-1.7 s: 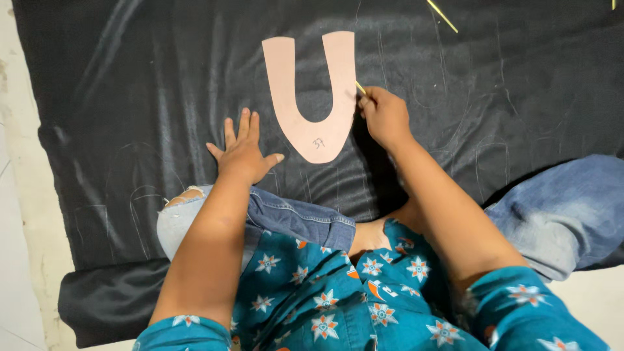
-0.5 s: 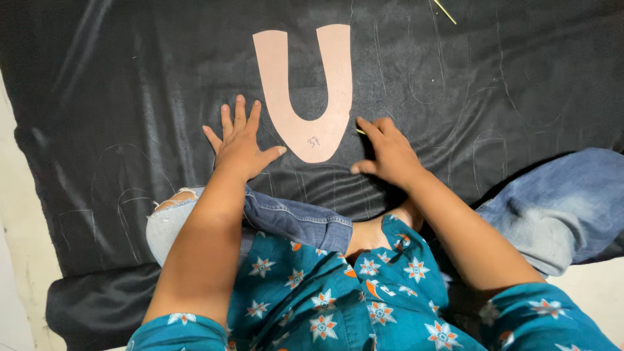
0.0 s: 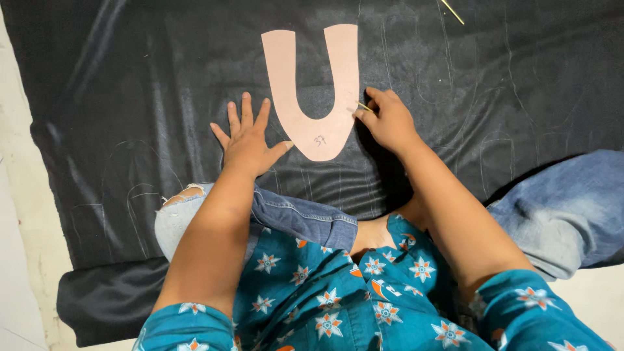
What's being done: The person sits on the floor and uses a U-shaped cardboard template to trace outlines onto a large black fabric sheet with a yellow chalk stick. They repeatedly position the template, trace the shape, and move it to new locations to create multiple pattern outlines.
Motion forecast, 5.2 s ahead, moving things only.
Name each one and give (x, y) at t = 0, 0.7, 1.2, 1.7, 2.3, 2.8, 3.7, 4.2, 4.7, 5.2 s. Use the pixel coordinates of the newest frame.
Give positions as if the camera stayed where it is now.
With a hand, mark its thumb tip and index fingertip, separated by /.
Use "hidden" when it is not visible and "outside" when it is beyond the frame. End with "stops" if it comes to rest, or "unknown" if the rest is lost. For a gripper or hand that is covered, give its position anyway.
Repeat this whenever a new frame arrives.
left hand: (289, 148)/(265, 100) (274, 135)/(272, 106) (273, 132)/(272, 105) stops
right hand: (356, 112)/(364, 90) (363, 113)/(351, 81) (361, 115)/(353, 82) (361, 115)/(355, 84) stops

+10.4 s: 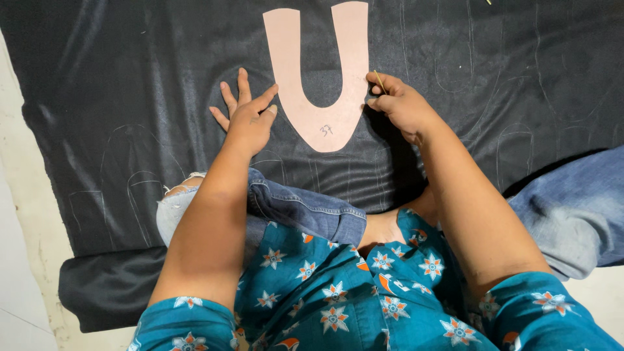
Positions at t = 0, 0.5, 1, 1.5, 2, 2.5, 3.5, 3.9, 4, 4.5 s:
pink U-shaped cardboard template: (324, 118) (324, 117) (324, 118) (323, 118) (325, 116) (325, 117) (325, 117) (331, 114) stops
thin yellow chalk stick: (379, 81) (380, 80) (379, 82) (378, 83) (383, 84) (382, 85) (384, 78) (327, 91) (311, 103) (299, 120)
left hand: (276, 110)/(280, 91) (274, 109)/(279, 90) (275, 109)/(279, 90) (275, 109)/(279, 90) (275, 108)/(279, 89) (275, 109)/(279, 90) (289, 109)/(282, 96) (339, 149)/(333, 139) (343, 150)/(336, 137) (358, 151)/(353, 156)
right hand: (369, 102)/(364, 75) (371, 104)/(367, 75) (372, 105)/(367, 75) (371, 106)/(367, 76) (372, 105)/(364, 76) (374, 108)/(368, 79) (374, 90)/(370, 79) (331, 86)/(329, 89) (313, 100)/(313, 101) (301, 125)/(301, 121)

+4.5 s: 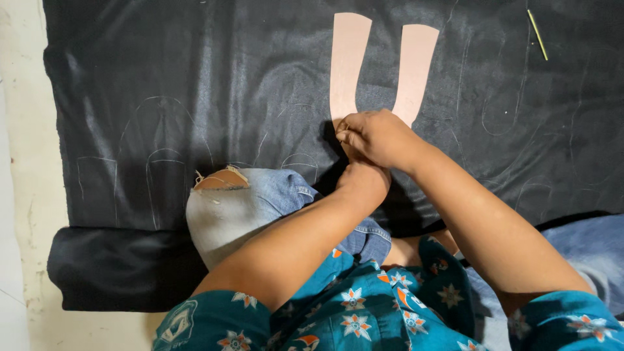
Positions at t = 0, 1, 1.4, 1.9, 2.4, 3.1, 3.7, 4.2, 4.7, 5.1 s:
thin yellow chalk stick: (342, 131) (342, 95) (341, 81) (341, 20) (338, 23) (360, 11) (352, 11) (378, 13) (375, 22) (358, 93)
left hand: (383, 169)/(375, 172) (376, 152)/(367, 140) (363, 147)/(360, 130) (352, 128)/(347, 103) (341, 112)/(343, 85) (344, 126)/(341, 70) stops
right hand: (344, 136)/(343, 132) (344, 112)/(344, 101) (344, 81)/(344, 79) (339, 29)/(341, 26) (340, 14)/(343, 13) (361, 11)/(362, 7) (356, 10)/(356, 7) (377, 13)/(378, 13) (373, 29)/(376, 26) (360, 97)/(362, 93)

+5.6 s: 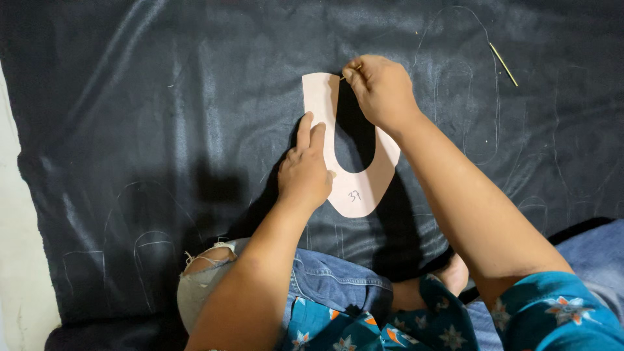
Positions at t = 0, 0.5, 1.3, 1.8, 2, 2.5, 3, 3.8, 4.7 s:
thin yellow chalk stick: (349, 73) (341, 147) (379, 174) (385, 160) (390, 143) (387, 135) (387, 110) (391, 79) (403, 70)
right hand: (347, 71)/(350, 69) (349, 153)/(344, 147) (373, 178)/(370, 171) (385, 163)/(387, 158) (388, 148)/(389, 145) (388, 140)/(392, 136) (387, 111)/(392, 108) (387, 76)/(387, 77) (406, 66)/(407, 67)

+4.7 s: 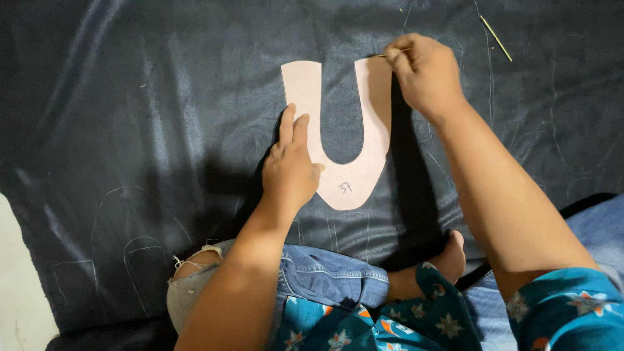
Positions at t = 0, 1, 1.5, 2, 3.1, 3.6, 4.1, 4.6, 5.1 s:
thin yellow chalk stick: (388, 54) (407, 62) (398, 127) (398, 156) (377, 197) (355, 212) (343, 213) (334, 206) (317, 182)
left hand: (319, 170)/(304, 116) (319, 169)/(304, 115) (319, 170)/(303, 116) (319, 169)/(303, 115) (319, 166)/(303, 113) (329, 182)/(303, 111) (330, 183)/(305, 113) (325, 169)/(308, 115) (304, 137)/(307, 118)
right hand: (391, 49)/(392, 50) (404, 60)/(407, 61) (404, 126)/(406, 124) (399, 164)/(399, 159) (384, 205)/(381, 198) (366, 219)/(362, 212) (351, 221)/(344, 212) (345, 215)/(339, 207) (325, 189)/(319, 179)

